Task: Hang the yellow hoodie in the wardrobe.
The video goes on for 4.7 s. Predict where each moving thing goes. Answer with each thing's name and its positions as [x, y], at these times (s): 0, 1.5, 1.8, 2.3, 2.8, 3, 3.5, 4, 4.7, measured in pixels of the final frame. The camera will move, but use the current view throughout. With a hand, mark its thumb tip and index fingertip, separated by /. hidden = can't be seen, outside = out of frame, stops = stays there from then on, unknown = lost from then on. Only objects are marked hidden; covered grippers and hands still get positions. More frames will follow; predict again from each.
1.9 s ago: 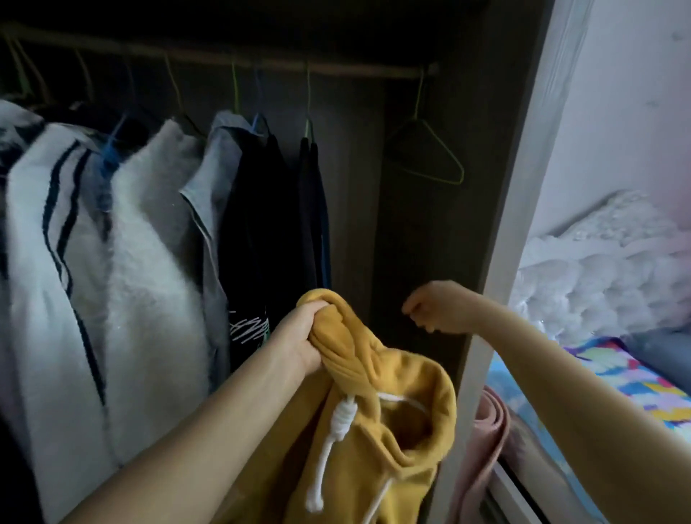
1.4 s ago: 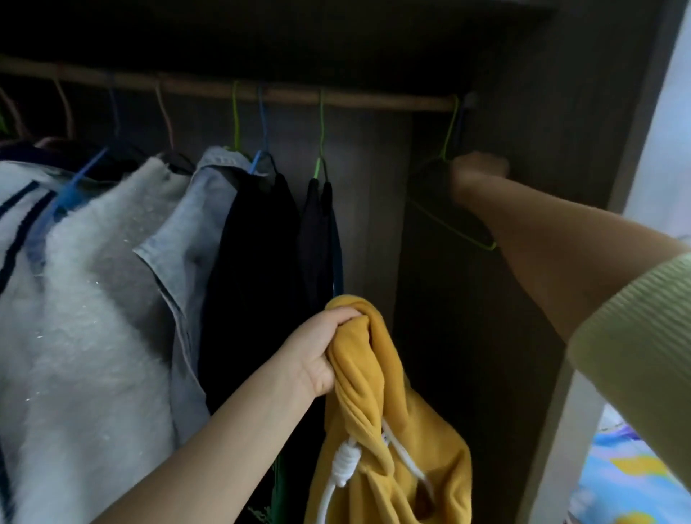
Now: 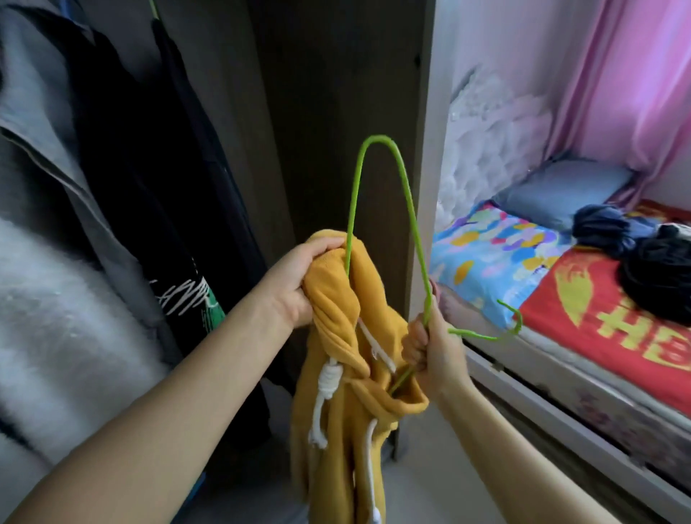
yellow hoodie: [345, 378] [497, 425] [492, 405] [484, 395] [521, 351] [497, 308] [321, 157] [255, 139] [269, 190]
green hanger: [405, 270] [539, 301] [525, 268] [502, 250] [489, 194] [440, 152] outside outside outside
left hand: [342, 241]/[347, 252] [447, 299]/[422, 287] [452, 291]/[432, 321] [436, 266]/[406, 287] [404, 220]/[395, 230] [371, 185]/[366, 179] [185, 16]/outside [114, 61]/[100, 42] [224, 42]/[228, 4]
right hand: [434, 293]/[431, 339] [500, 306]/[548, 333] [541, 271]/[521, 256] [601, 281]/[566, 249] [561, 216]/[556, 242] [500, 163]/[507, 180] outside outside [286, 32]/[292, 19]

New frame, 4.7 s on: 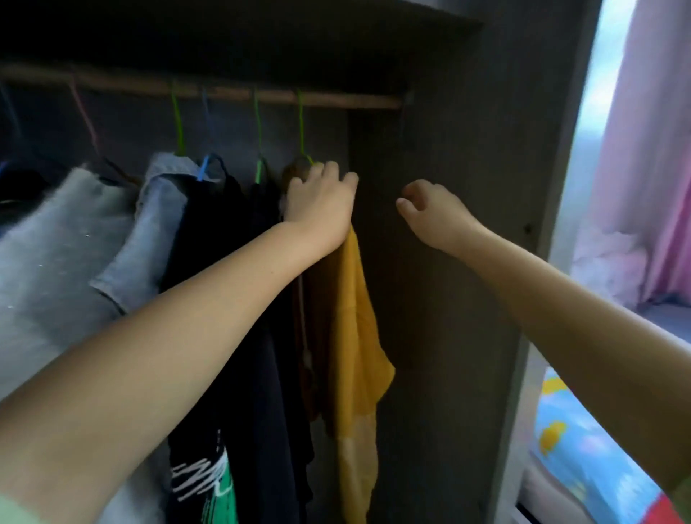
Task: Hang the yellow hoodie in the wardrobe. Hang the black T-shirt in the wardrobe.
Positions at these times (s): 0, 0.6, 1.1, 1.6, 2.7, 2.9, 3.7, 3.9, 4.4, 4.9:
yellow hoodie: [351, 346] [320, 258] stops
left hand: [337, 203]/[347, 172] outside unknown
right hand: [397, 197]/[402, 183] outside unknown

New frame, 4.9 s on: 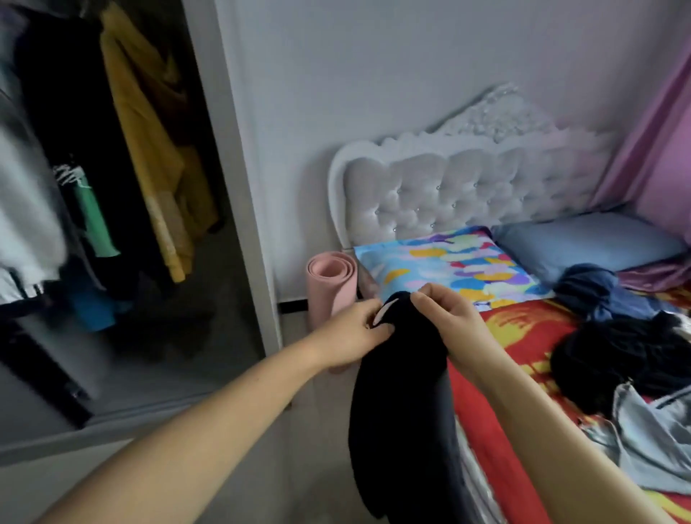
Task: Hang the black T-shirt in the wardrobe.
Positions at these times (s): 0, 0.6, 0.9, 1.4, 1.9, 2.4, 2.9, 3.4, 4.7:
black T-shirt: [405, 416] [237, 330] [204, 277] [165, 226] [142, 175] [153, 162] [144, 210] [127, 268] [185, 262]
purple hanger: hidden hidden hidden hidden hidden outside [165, 117] [114, 143] [163, 178]
left hand: [402, 328]/[394, 328] [152, 233]/[163, 228] [95, 161]/[97, 165] [48, 122]/[65, 116] [129, 114]/[150, 101] [125, 105]/[138, 92] [141, 139]/[151, 137] [158, 169]/[166, 176] [180, 190]/[175, 202]
right hand: [404, 294]/[411, 310] [244, 243]/[244, 238] [235, 201]/[234, 199] [185, 163]/[184, 159] [132, 19]/[144, 23] [199, 6]/[207, 9] [198, 110]/[184, 127] [169, 171]/[143, 186] [171, 172]/[170, 183]

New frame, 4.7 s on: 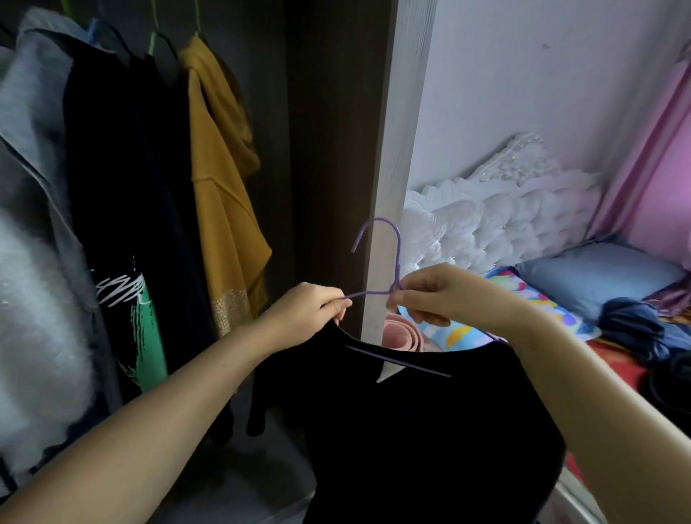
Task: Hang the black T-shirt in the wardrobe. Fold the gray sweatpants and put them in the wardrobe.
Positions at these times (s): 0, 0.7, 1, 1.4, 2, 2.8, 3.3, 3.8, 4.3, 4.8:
yellow hoodie: [225, 189] [225, 189] [225, 189] [225, 189] [203, 182] [201, 215] [202, 182] hidden hidden hidden
black T-shirt: [421, 432] [353, 388] [344, 369] [347, 316] [284, 144] [288, 191] [279, 175] hidden hidden hidden
purple hanger: [396, 308] [346, 239] [338, 234] [308, 182] outside [259, 19] hidden hidden hidden hidden
left hand: [349, 301]/[346, 321] [304, 232]/[301, 253] [311, 227]/[308, 246] [286, 203]/[291, 199] [186, 69]/[189, 38] [244, 141]/[244, 136] [323, 307]/[328, 294] [540, 472]/[539, 451] outside outside
right hand: [389, 292]/[388, 309] [421, 250]/[416, 274] [392, 232]/[384, 259] [369, 180]/[343, 184] outside [274, 101]/[277, 67] [342, 335]/[344, 309] outside/[588, 499] outside outside

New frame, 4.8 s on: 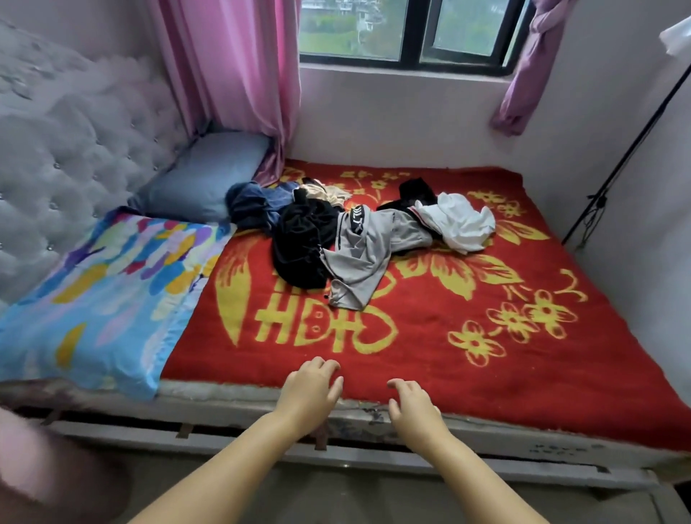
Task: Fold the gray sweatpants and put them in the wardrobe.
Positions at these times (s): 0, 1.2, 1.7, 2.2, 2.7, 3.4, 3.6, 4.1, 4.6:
gray sweatpants: [367, 246] [367, 246] [362, 243] [367, 260] [375, 282] [367, 291] [369, 291] [373, 280] [371, 263]
left hand: [342, 371]/[340, 359] [334, 321]/[322, 303] [330, 327]/[322, 309] unknown
right hand: [389, 393]/[386, 376] [347, 292]/[349, 270] [347, 282]/[351, 286] unknown

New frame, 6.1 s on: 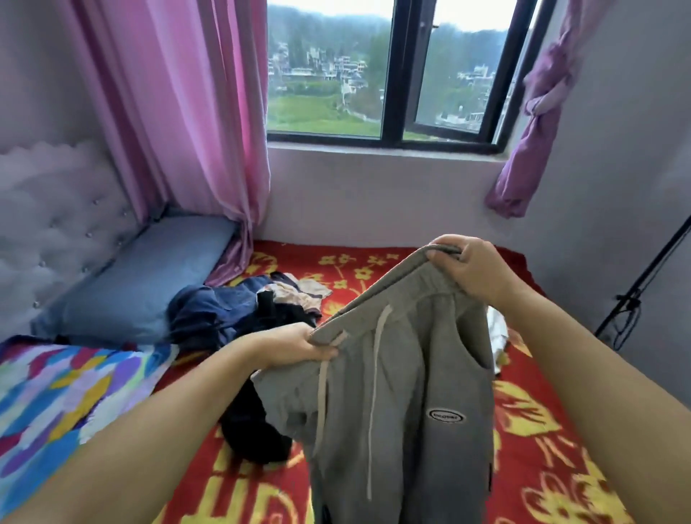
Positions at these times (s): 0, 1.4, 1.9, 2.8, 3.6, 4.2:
gray sweatpants: [399, 400] [340, 388] [366, 370] outside outside [368, 518]
left hand: [339, 358]/[331, 365] [334, 286]/[349, 260] [276, 311]/[292, 279] unknown
right hand: [425, 252]/[422, 255] [388, 264]/[388, 246] [345, 272]/[333, 256] outside outside/[461, 509] [545, 513]/[544, 510]

